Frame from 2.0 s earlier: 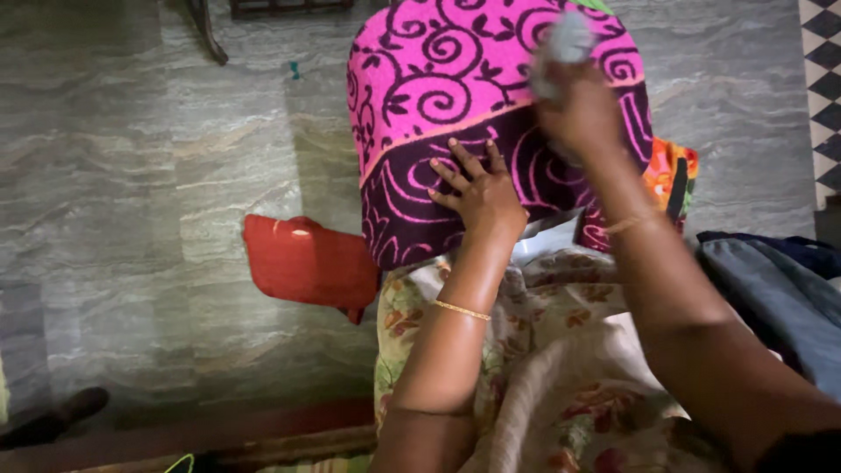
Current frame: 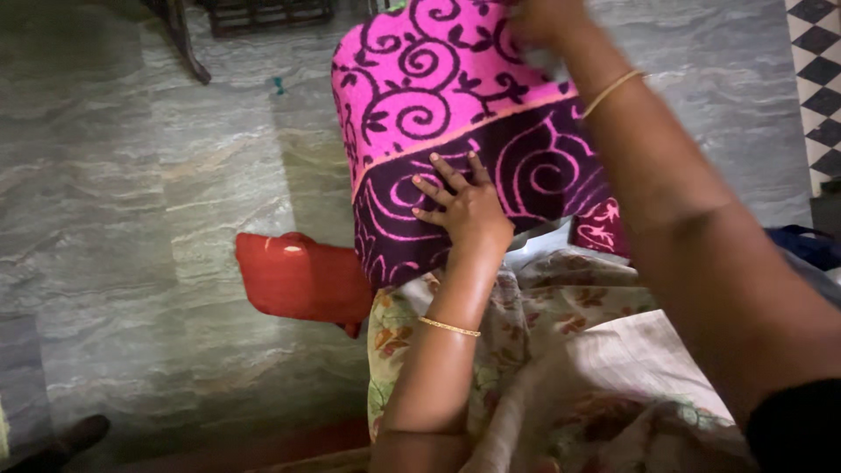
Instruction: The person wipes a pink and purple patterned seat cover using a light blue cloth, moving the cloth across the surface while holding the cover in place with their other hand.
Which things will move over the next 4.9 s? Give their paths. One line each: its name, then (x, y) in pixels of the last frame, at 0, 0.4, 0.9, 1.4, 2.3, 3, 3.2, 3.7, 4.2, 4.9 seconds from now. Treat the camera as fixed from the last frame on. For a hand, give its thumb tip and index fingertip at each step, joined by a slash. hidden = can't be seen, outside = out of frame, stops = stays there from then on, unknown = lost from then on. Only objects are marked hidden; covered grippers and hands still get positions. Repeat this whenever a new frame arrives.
pink and purple patterned seat cover: (480, 129) (484, 127) (479, 131) (489, 123) (503, 127) (475, 128) (476, 125) (455, 131) (457, 127) (462, 127)
light blue cloth: (536, 53) (381, 55) (559, 34) (449, 99) (489, 81) (577, 155) (581, 158) (532, 99) (550, 93) (477, 82)
left hand: (504, 221)/(468, 151) (502, 225)/(468, 151) (506, 225)/(467, 151) (504, 224)/(466, 160) (502, 126)/(471, 89) (557, 216)/(570, 178) (558, 211)/(571, 175) (513, 109)/(523, 85) (530, 119)/(545, 95) (469, 113)/(468, 84)
right hand: (513, 25)/(512, 13) (427, 80)/(395, 58) (559, 31)/(562, 27) (484, 151)/(459, 121) (572, 173)/(595, 140) (566, 155)/(559, 158) (565, 159)/(557, 155) (560, 167)/(555, 165) (557, 165)/(555, 162) (567, 165)/(564, 164)

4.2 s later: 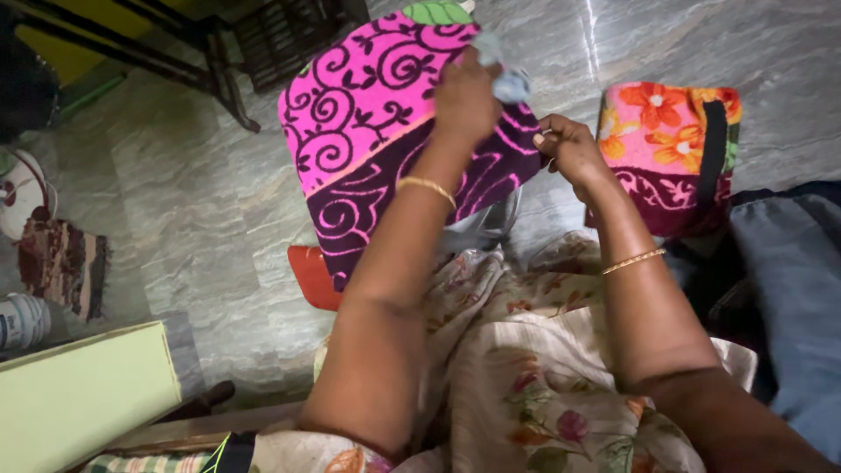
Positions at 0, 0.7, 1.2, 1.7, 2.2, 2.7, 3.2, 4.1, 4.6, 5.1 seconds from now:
light blue cloth: (502, 68) (423, 81) (441, 79) (354, 143) (430, 126) (459, 180) (520, 170) (429, 156) (448, 170) (365, 147)
left hand: (484, 102)/(498, 71) (422, 113)/(416, 86) (468, 90)/(431, 74) (377, 157)/(351, 136) (448, 151)/(425, 124) (470, 215)/(457, 180) (508, 203)/(500, 177) (446, 189)/(423, 155) (460, 203)/(442, 169) (385, 152)/(363, 144)
right hand: (533, 139)/(530, 137) (541, 138)/(540, 137) (543, 132)/(541, 134) (547, 132)/(544, 133) (545, 127)/(544, 132) (546, 129)/(548, 135) (548, 125)/(548, 132) (554, 131)/(555, 137) stops

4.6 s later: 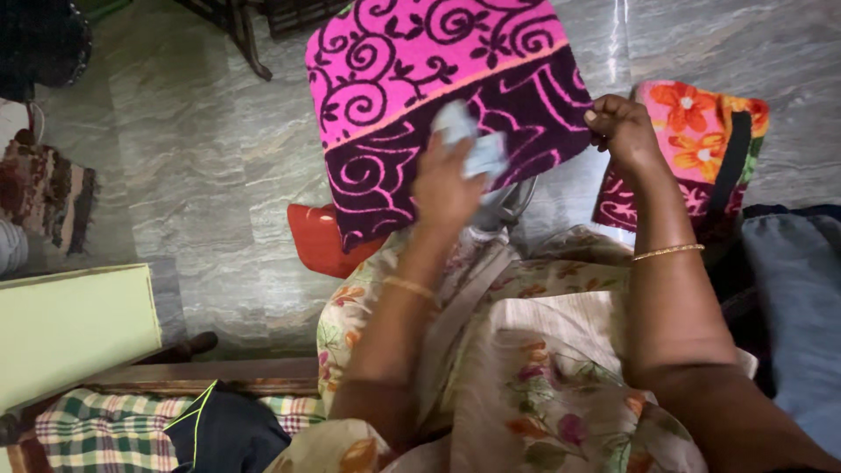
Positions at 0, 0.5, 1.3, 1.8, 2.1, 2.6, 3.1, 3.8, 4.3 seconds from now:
pink and purple patterned seat cover: (447, 95) (444, 100) (444, 96) (445, 118) (436, 131) stops
light blue cloth: (473, 142) (389, 106) (325, 135) (369, 146) (379, 148) (499, 94) (373, 88) (357, 73) outside
left hand: (480, 178)/(467, 140) (410, 115)/(388, 103) (346, 143)/(325, 130) (377, 166)/(365, 148) (391, 156)/(377, 144) (495, 120)/(495, 86) (388, 101)/(371, 87) (366, 83)/(344, 59) (525, 17)/outside
right hand: (587, 114)/(589, 121) (581, 115)/(584, 123) (586, 116)/(587, 122) (561, 129)/(559, 124) (532, 152)/(526, 144) (544, 143)/(537, 135) (539, 142)/(535, 136) (545, 141)/(539, 133) (545, 143)/(545, 135)

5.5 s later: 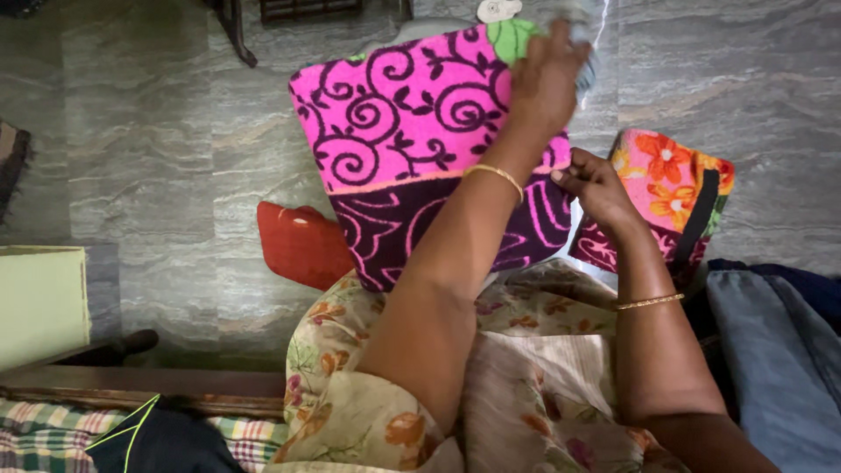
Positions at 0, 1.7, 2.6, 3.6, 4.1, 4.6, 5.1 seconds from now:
pink and purple patterned seat cover: (438, 158) (452, 153) (442, 143) (458, 129) (470, 126) (456, 123) (468, 125)
light blue cloth: (576, 50) (405, 110) (492, 114) (370, 88) outside (357, 84) (562, 10)
left hand: (556, 79)/(580, 51) (423, 141)/(412, 106) (414, 167)/(384, 137) (431, 181)/(412, 138) (437, 179)/(407, 133) (440, 177)/(414, 136) (437, 176)/(406, 131)
right hand: (553, 175)/(556, 174) (568, 170)/(564, 162) (495, 145)/(509, 90) (390, 117)/(372, 80) outside (387, 118)/(359, 84) (567, 50)/(574, 6)

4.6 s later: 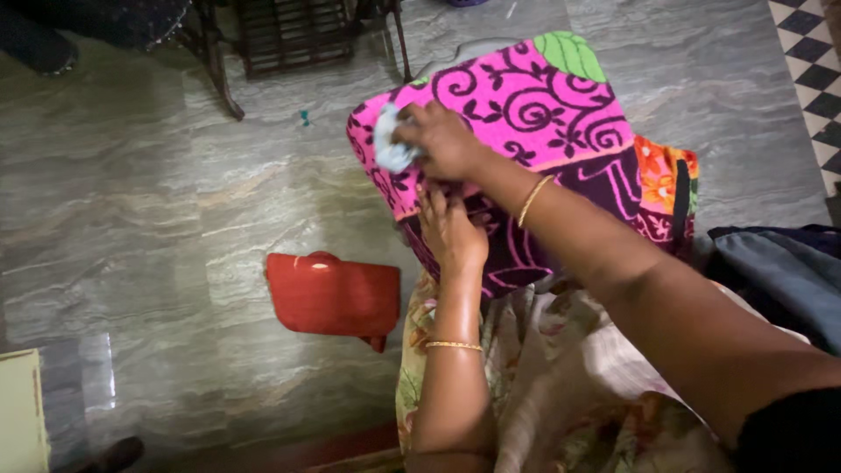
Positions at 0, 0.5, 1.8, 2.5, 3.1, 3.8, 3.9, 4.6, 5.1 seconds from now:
pink and purple patterned seat cover: (499, 164) (495, 168) (492, 164) (490, 164) (486, 149) (496, 153) (496, 153) (482, 166) (490, 166)
light blue cloth: (393, 138) (559, 70) (420, 153) (582, 120) (429, 160) (515, 112) (441, 154) (595, 128) (471, 225)
left hand: (486, 215)/(457, 181) (480, 216)/(446, 178) (468, 212)/(404, 186) (479, 209)/(400, 185) (454, 195)/(386, 175) (466, 202)/(387, 167) (473, 221)/(399, 168) (454, 221)/(393, 170) (412, 203)/(390, 167)
right hand: (425, 168)/(396, 138) (565, 100)/(569, 67) (443, 184)/(431, 146) (581, 136)/(600, 97) (451, 179)/(440, 140) (513, 145)/(518, 108) (467, 182)/(456, 145) (592, 158)/(601, 123) (496, 267)/(485, 223)

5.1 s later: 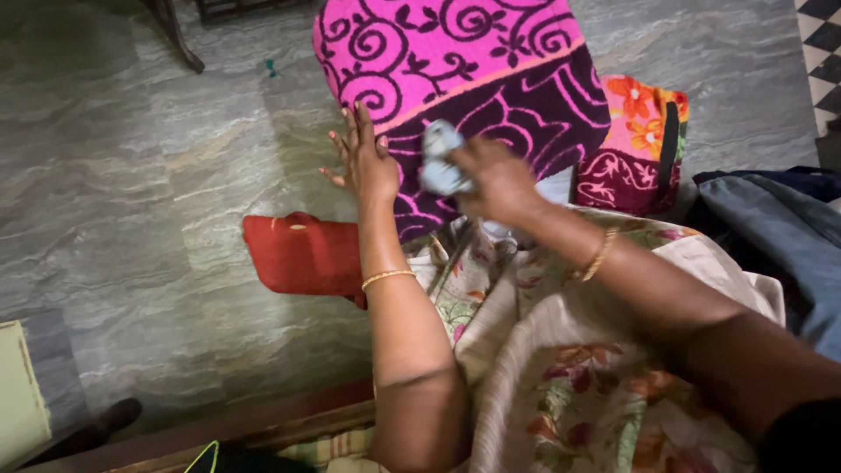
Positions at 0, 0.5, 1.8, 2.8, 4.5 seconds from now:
pink and purple patterned seat cover: (460, 95) (466, 88) (483, 84) (483, 80) (480, 76)
light blue cloth: (442, 158) (577, 97) (433, 79) outside outside
left hand: (383, 141)/(358, 102) (346, 156)/(336, 172) (379, 111)/(372, 116) (399, 127)/(381, 129) (393, 124)/(386, 127)
right hand: (468, 201)/(456, 154) (582, 110)/(590, 87) (458, 113)/(445, 75) outside (486, 40)/outside

